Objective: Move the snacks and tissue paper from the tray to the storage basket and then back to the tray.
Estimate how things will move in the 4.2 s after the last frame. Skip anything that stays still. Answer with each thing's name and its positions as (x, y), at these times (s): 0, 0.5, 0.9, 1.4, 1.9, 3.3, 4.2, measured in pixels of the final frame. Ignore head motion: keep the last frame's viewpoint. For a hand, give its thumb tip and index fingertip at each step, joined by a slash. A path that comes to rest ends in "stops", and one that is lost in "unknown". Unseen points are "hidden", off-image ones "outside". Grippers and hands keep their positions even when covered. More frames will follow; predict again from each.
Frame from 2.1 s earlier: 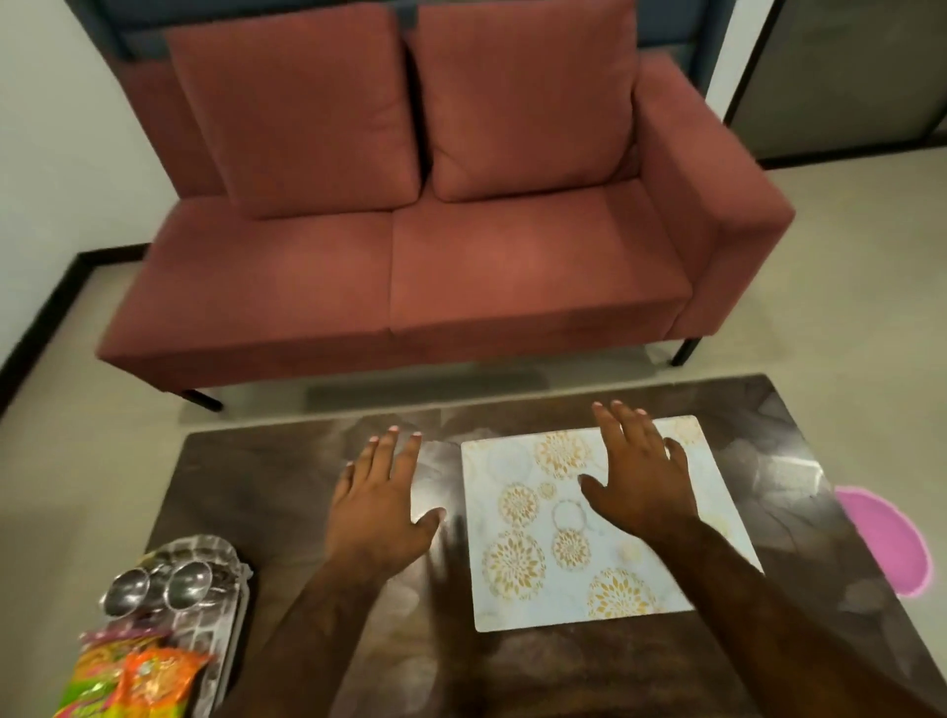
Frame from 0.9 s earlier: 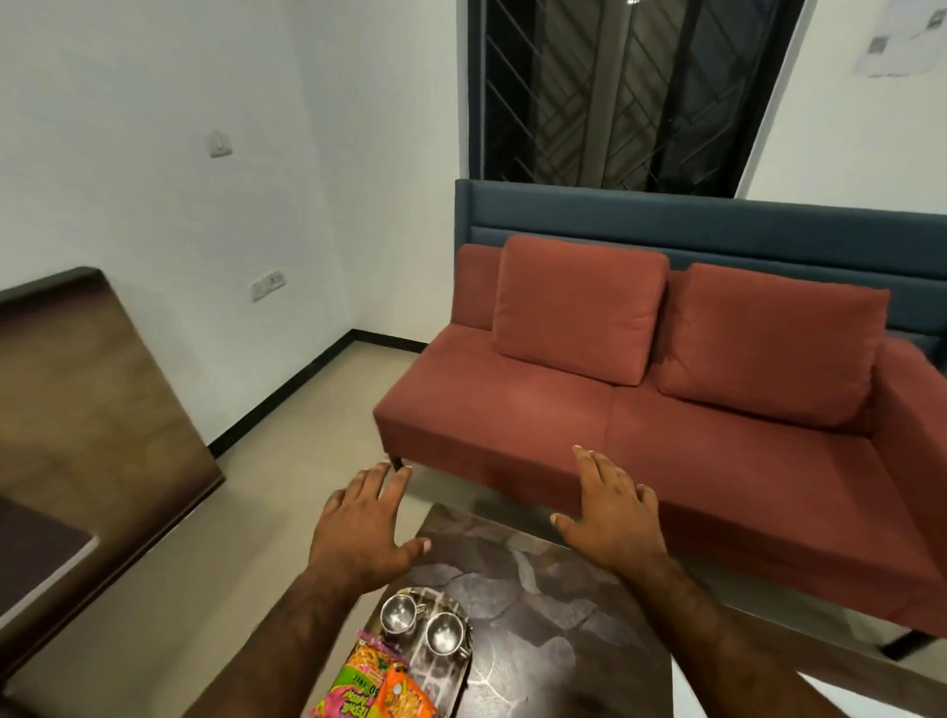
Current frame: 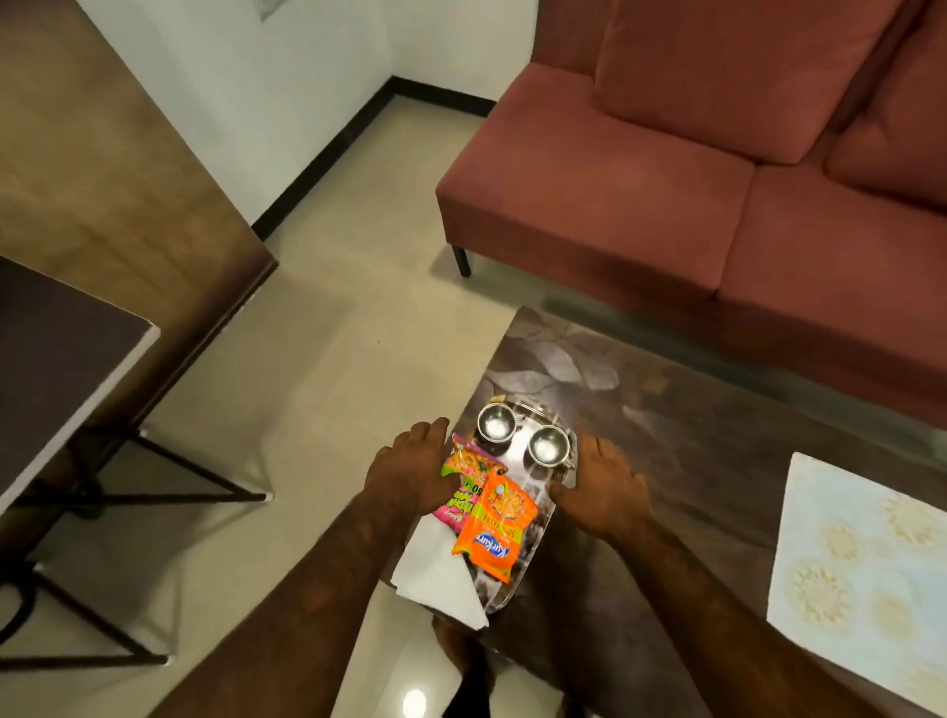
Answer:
patterned oval serving tray: (499, 499) (499, 499) (498, 492) (507, 506) (577, 534) (594, 543) (591, 541)
orange Kurkure snack packet: (497, 526) (497, 526) (497, 526) (505, 527) (566, 563) (599, 574) (578, 563)
pink and green snack packet: (466, 481) (466, 481) (466, 481) (467, 492) (526, 517) (565, 522) (565, 522)
folded white tissue paper: (438, 574) (438, 574) (438, 574) (450, 588) (506, 623) (545, 645) (545, 645)
small steel cup: (496, 425) (496, 425) (496, 425) (502, 431) (569, 459) (587, 476) (587, 476)
small steel cup: (549, 447) (549, 447) (549, 447) (556, 452) (626, 488) (642, 500) (642, 500)
left hand: (462, 476)/(441, 419) (441, 486)/(434, 476) (437, 476)/(443, 484) (435, 497)/(447, 496) (421, 496)/(424, 477) (569, 574)/(556, 567) (529, 558)/(528, 561)
right hand: (544, 486)/(571, 432) (539, 530)/(561, 515) (537, 526)/(539, 520) (547, 535)/(544, 523) (609, 582)/(602, 560) (643, 582)/(649, 556) (595, 541)/(598, 556)

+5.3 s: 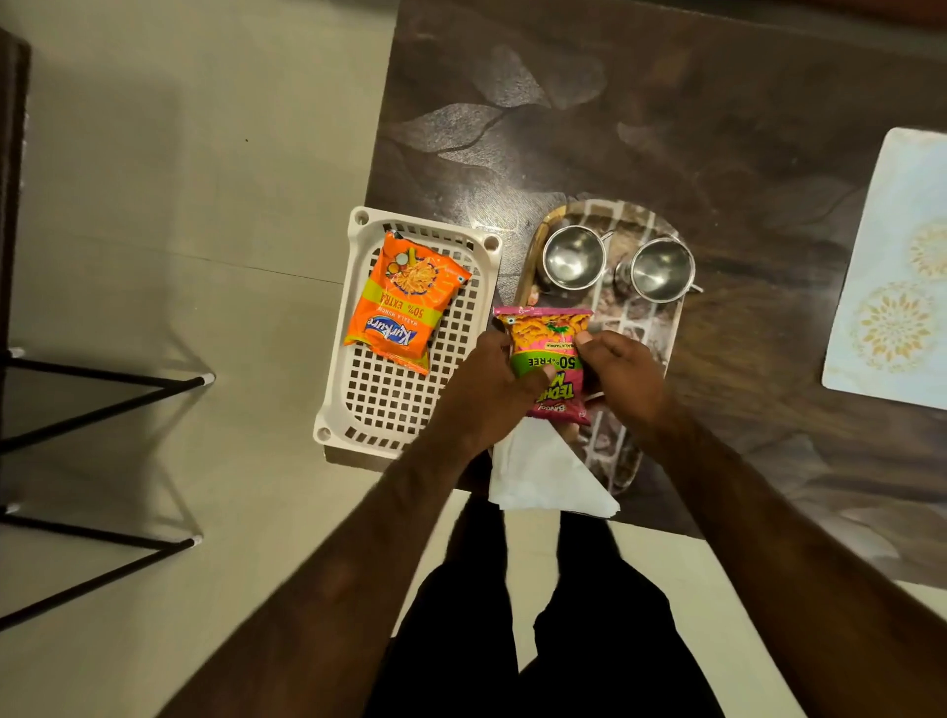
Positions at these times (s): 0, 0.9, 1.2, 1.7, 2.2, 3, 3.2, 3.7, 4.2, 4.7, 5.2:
white perforated plastic basket: (410, 336) (410, 336) (374, 325) (393, 341) stops
pink and green snack packet: (546, 363) (414, 312) (425, 317) stops
folded white tissue paper: (543, 474) (543, 474) (534, 464) (531, 462) (421, 432) (387, 403) stops
small steel cup: (574, 258) (574, 258) (574, 258) (574, 258) (574, 258) (574, 258) (574, 258) (580, 250) (593, 247) (594, 242) (594, 238)
left hand: (554, 369)/(527, 350) (410, 334)/(369, 307) (449, 418)/(424, 403) (482, 415)/(469, 407) (384, 426)/(388, 395) (449, 374)/(430, 347) (570, 311)/(537, 262) (585, 292)/(601, 237) (596, 290)/(583, 214) (595, 283)/(587, 210) (596, 280)/(592, 204)
right hand: (578, 336)/(570, 362) (561, 409)/(557, 404) (531, 444)/(549, 419) (532, 446)/(539, 437) (497, 407)/(494, 395) (573, 395)/(563, 381) (615, 373)/(602, 359) (694, 315)/(695, 303) (660, 301)/(682, 268) (641, 277)/(685, 239) (636, 276)/(686, 244)

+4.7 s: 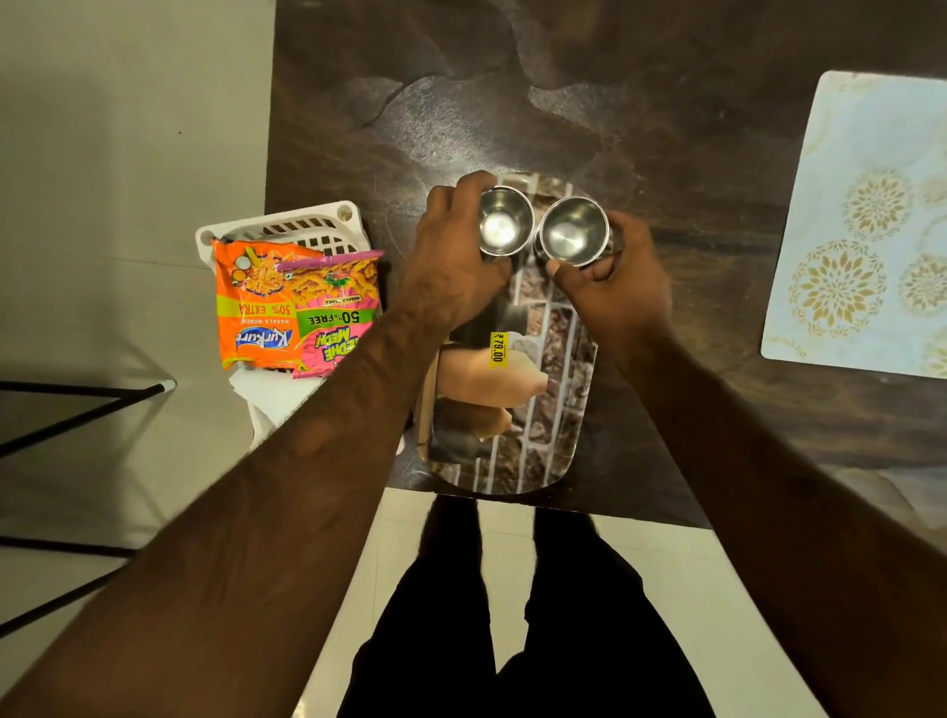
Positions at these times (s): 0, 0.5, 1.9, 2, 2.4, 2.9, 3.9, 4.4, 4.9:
orange Kurkure snack packet: (256, 303) (256, 303) (256, 303) (256, 303) (256, 303) (256, 303) (256, 303) (278, 304) (351, 335)
pink and green snack packet: (334, 312) (334, 312) (320, 319) (316, 320) (330, 332) (422, 363) (415, 330) stops
left hand: (504, 266)/(490, 187) (504, 262)/(493, 180) (312, 324)/(284, 303) (323, 317)/(297, 297) (354, 346)/(323, 300) (438, 369)/(420, 325) (387, 309)/(355, 285) (250, 321)/(228, 313) (314, 349)/(311, 340)
right hand: (551, 256)/(599, 211) (546, 255)/(600, 216) (366, 333)/(373, 305) (349, 330)/(371, 300) (344, 318)/(359, 301) (435, 340)/(443, 327) (520, 329)/(532, 318) (472, 339)/(460, 331) (348, 284)/(357, 289)

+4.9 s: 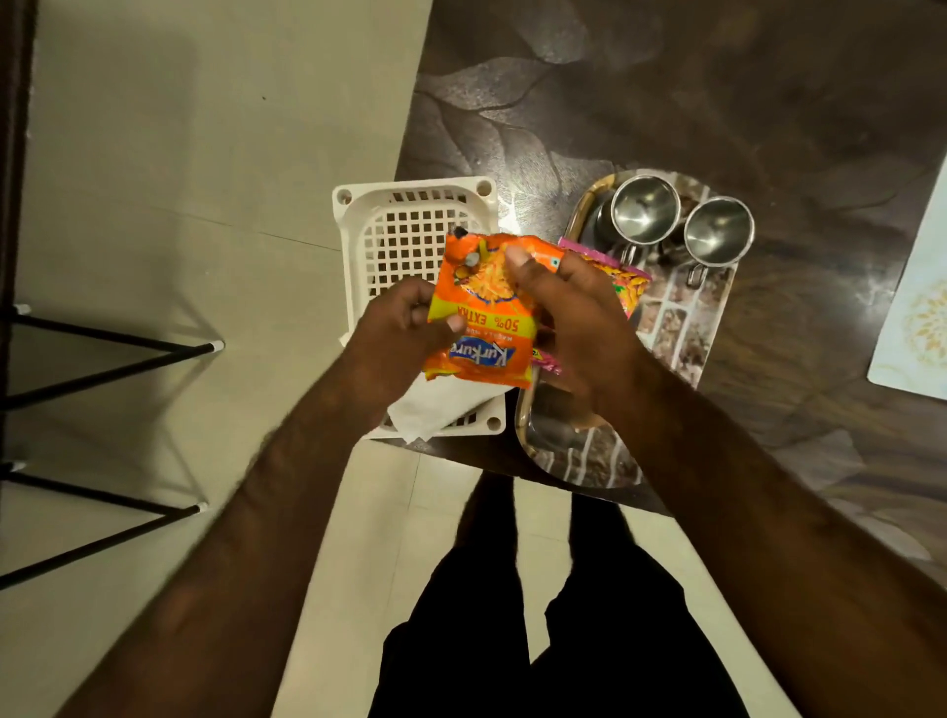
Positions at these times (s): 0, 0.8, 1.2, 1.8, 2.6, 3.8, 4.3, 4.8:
orange Kurkure snack packet: (488, 308) (632, 341) (702, 379) (676, 339) stops
pink and green snack packet: (604, 284) (604, 284) (630, 317) (613, 313) (591, 314) stops
folded white tissue paper: (440, 403) (440, 403) (440, 403) (440, 403) (450, 392) (536, 416) (595, 456) (603, 429)
left hand: (456, 316)/(448, 308) (620, 411)/(603, 364) (633, 382)/(618, 363) (603, 369)/(617, 357) (416, 388)/(421, 347) (570, 406)/(560, 386) (551, 446)/(544, 421) (543, 412)/(531, 377)
right hand: (511, 255)/(505, 263) (669, 306)/(654, 315) (715, 380)/(720, 365) (680, 334)/(706, 312) (550, 420)/(538, 413) (556, 428)/(554, 396) (599, 482)/(598, 467) (612, 462)/(625, 455)

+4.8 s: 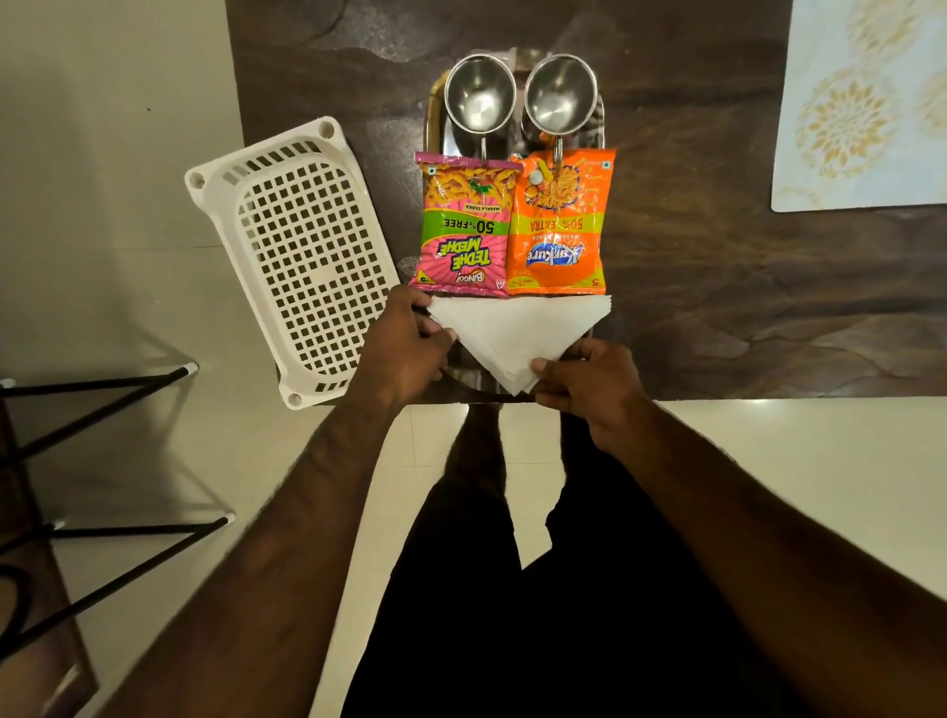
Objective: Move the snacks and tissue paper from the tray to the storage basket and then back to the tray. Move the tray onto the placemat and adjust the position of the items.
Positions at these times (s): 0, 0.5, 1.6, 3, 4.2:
orange Kurkure snack packet: (561, 224) (561, 224) (558, 221) (563, 255) (563, 255)
pink and green snack packet: (466, 225) (466, 225) (471, 226) (468, 246) (468, 246)
left hand: (448, 332)/(429, 303) (431, 326)/(427, 315) (476, 266)/(451, 188) (365, 380)/(351, 375) (348, 379)/(319, 380)
right hand: (533, 364)/(544, 353) (526, 363)/(535, 365) (566, 255)/(581, 194) (293, 198)/(246, 131) (333, 198)/(290, 122)

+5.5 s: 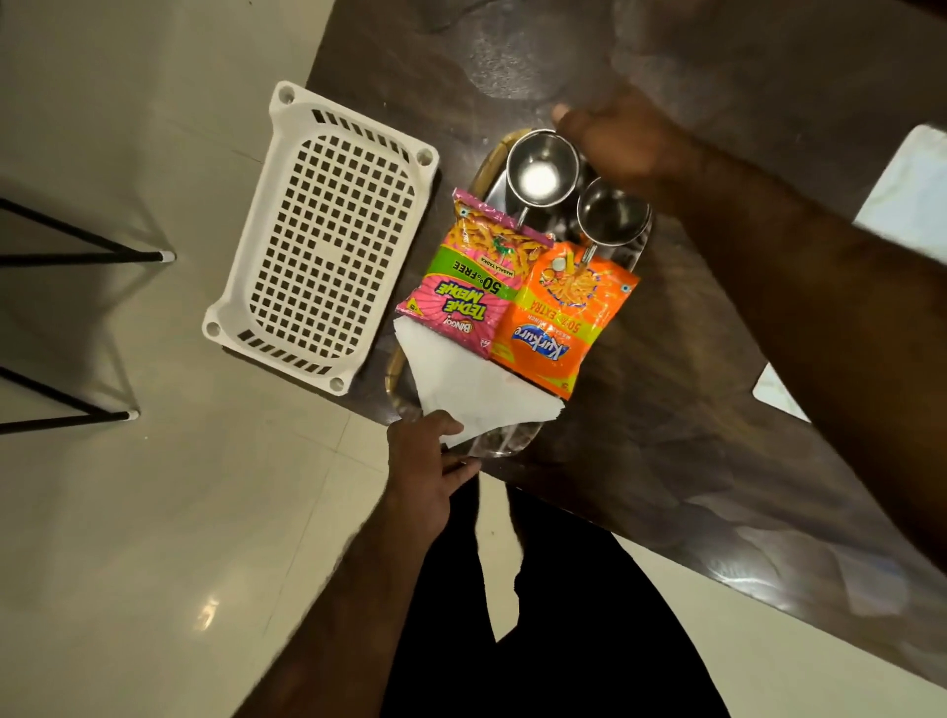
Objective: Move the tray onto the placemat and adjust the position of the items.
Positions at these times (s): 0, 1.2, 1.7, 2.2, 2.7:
patterned oval serving tray: (518, 293) (808, 358) outside outside outside
left hand: (459, 428)/(449, 412) (702, 382)/(700, 351) (891, 336)/(858, 289) (912, 312)/(883, 248) (909, 317)/(887, 248)
right hand: (549, 106)/(558, 138) outside outside outside outside

